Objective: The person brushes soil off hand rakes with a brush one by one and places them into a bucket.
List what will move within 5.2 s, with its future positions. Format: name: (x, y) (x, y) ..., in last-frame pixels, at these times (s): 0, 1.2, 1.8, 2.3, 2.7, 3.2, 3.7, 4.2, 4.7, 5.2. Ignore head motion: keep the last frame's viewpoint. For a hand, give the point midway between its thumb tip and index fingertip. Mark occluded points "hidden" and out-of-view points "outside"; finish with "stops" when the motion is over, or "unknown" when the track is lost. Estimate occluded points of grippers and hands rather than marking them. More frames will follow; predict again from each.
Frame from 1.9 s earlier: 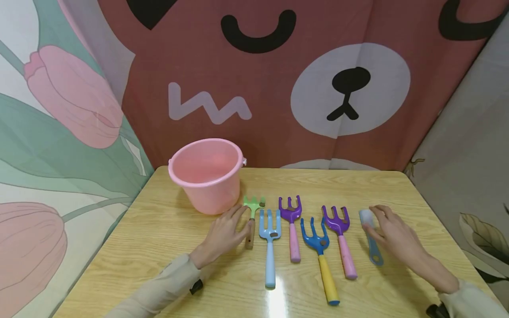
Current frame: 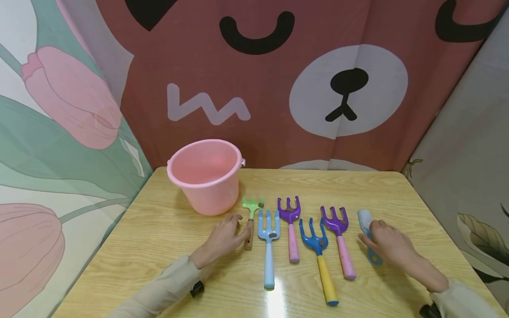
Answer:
light blue scrub brush: (368, 236) (369, 236) (369, 236) (371, 236) (369, 234) (370, 230) (371, 228) (371, 227) stops
left hand: (248, 223) (250, 231) (251, 233) (250, 232) (251, 233) (249, 231) (249, 230) stops
right hand: (369, 238) (373, 243) (376, 245) (378, 245) (379, 243) (377, 236) (374, 230) (374, 228) (375, 227) (373, 224)

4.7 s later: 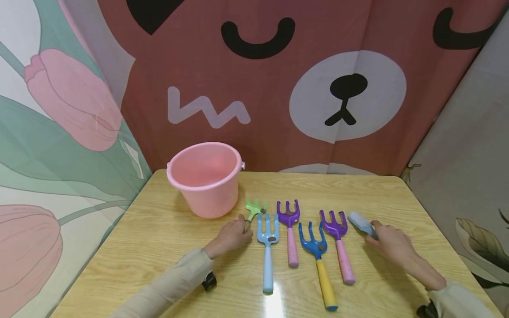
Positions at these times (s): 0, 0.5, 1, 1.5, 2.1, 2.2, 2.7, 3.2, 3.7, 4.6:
small green hand rake with wooden handle: (249, 219) (247, 216) (246, 211) (246, 210) (247, 211) (247, 211) (248, 209) stops
light blue scrub brush: (370, 231) (370, 227) (365, 221) (360, 218) (356, 218) (356, 217) (353, 213) (346, 209) (341, 207) (335, 205)
left hand: (249, 233) (247, 230) (246, 226) (247, 227) (248, 223) (249, 224) (249, 223) stops
right hand: (374, 231) (372, 227) (368, 221) (362, 218) (359, 219) (359, 219) (358, 218) (351, 214) (347, 214) (341, 212)

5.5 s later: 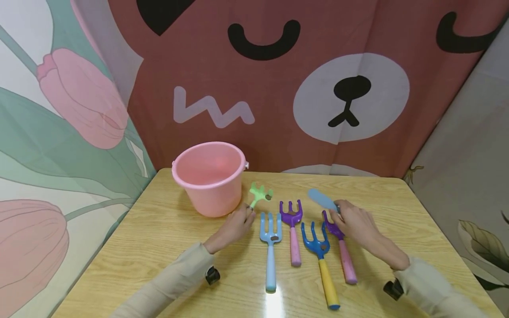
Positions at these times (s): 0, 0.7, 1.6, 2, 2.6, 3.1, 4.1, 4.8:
light blue scrub brush: (332, 205) (318, 207) (291, 206) (290, 207) (293, 209) stops
right hand: (335, 208) (320, 210) (293, 210) (293, 212) (297, 216) (295, 212) (296, 215) (299, 216)

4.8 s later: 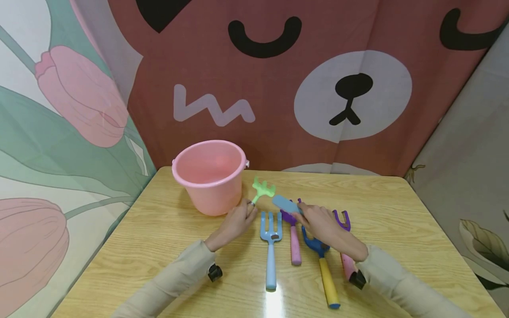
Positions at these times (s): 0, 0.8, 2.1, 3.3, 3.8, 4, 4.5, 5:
small green hand rake with wooden handle: (255, 200) (256, 201) (259, 201) (258, 202) (259, 204) (261, 207) (265, 208) (266, 212)
left hand: (256, 209) (256, 210) (258, 214) (261, 212) (260, 214) (264, 217) (264, 220) (266, 223)
right hand: (299, 215) (298, 215) (302, 220) (300, 213) (298, 206) (294, 205) (300, 206) (293, 213)

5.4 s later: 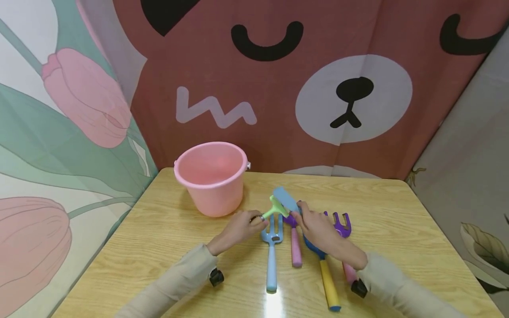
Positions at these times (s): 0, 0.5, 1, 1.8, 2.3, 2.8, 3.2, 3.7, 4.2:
small green hand rake with wooden handle: (268, 213) (266, 211) (263, 205) (262, 201) (261, 200) (258, 192) (257, 186) (251, 180) (243, 170)
light blue scrub brush: (295, 208) (301, 205) (321, 207) (333, 209) (336, 210) (343, 212) (352, 213) (358, 218) (362, 222)
left hand: (268, 225) (266, 222) (263, 217) (263, 212) (262, 211) (260, 203) (259, 194) (250, 189) (241, 181)
right hand: (297, 210) (305, 208) (325, 210) (338, 215) (340, 217) (347, 211) (356, 217) (365, 222) (368, 226)

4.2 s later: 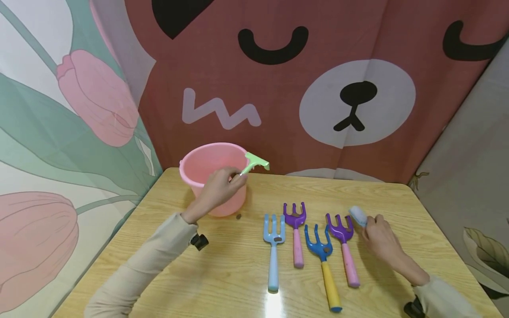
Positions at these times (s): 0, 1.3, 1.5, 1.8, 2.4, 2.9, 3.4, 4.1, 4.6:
small green hand rake with wooden handle: (247, 170) (225, 155) (222, 154) (219, 156) (217, 167) (218, 171) (217, 174) hidden hidden
light blue scrub brush: (364, 223) (364, 229) (365, 230) (365, 232) stops
left hand: (245, 181) (220, 166) (218, 164) (214, 165) (216, 175) (217, 177) (213, 179) (211, 179) (215, 174)
right hand: (371, 228) (372, 235) (371, 237) (369, 239) (367, 239) (367, 239) (367, 240) (365, 235) (365, 235)

